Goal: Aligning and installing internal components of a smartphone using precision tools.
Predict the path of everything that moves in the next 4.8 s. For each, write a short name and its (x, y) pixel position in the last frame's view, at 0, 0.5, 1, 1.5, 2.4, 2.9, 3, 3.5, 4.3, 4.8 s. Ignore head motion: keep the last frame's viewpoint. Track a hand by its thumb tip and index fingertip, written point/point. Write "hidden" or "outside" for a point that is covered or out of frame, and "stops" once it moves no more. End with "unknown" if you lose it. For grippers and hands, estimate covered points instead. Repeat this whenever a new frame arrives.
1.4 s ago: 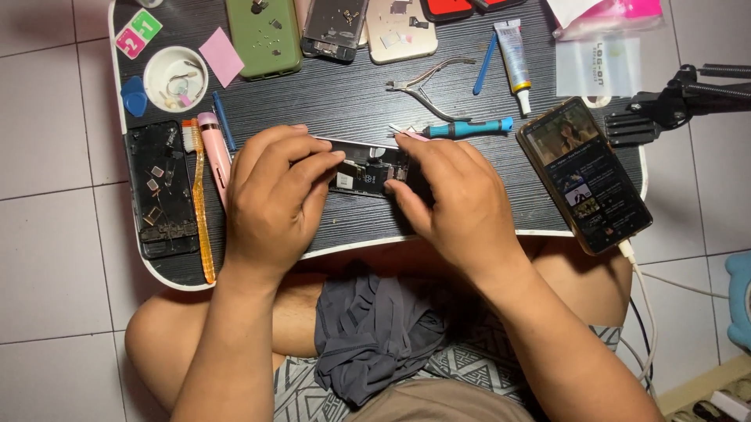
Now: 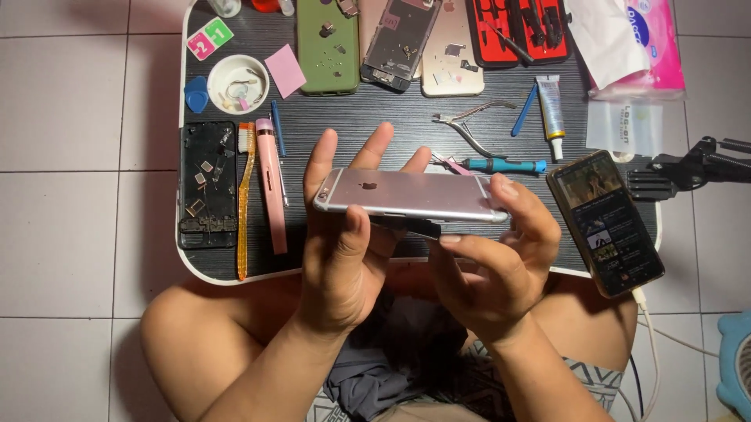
opened rose-gold iPhone: (411, 197) (416, 221) (413, 213) (408, 195) (421, 184) (422, 185) (422, 185) (421, 192) (406, 197) (407, 216)
left hand: (351, 216)/(332, 135) (333, 234)/(337, 137) (333, 223)/(343, 149) (340, 189)/(350, 162) (370, 222)/(355, 155) (373, 222)/(356, 156) (376, 224)/(357, 155) (364, 198)/(367, 161) (364, 193)/(371, 181) (408, 263)/(396, 184)
right hand: (442, 238)/(451, 247) (433, 274)/(452, 283) (437, 268)/(447, 276) (439, 238)/(451, 219) (444, 212)/(457, 181) (445, 214)/(461, 183) (446, 214)/(461, 184) (437, 233)/(448, 211) (438, 210)/(441, 196) (445, 222)/(441, 204)

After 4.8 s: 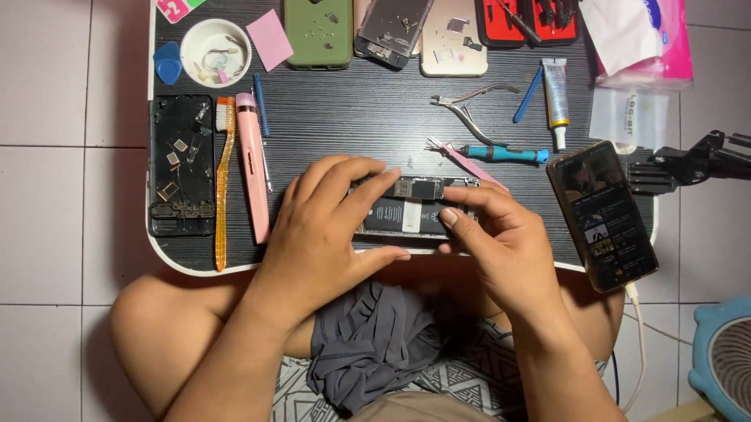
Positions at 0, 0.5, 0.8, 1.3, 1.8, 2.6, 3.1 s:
opened rose-gold iPhone: (405, 207) (409, 215) (404, 218) (394, 200) (393, 196) (377, 207) (380, 205)
pink tweezers: (472, 168) (472, 168) (470, 163) (493, 173) (513, 177) (471, 220) (465, 209)
left hand: (405, 258)/(396, 173) (408, 258)/(405, 189) (406, 257)/(407, 194) (394, 235)/(401, 175) (379, 226)/(400, 169) (347, 219)/(388, 174) (348, 214)/(386, 173)
right hand: (445, 214)/(441, 195) (446, 225)/(447, 200) (471, 184)/(480, 169) (497, 187)/(492, 167) (504, 189)/(486, 157) (439, 233)/(443, 222) (432, 217)/(440, 223)

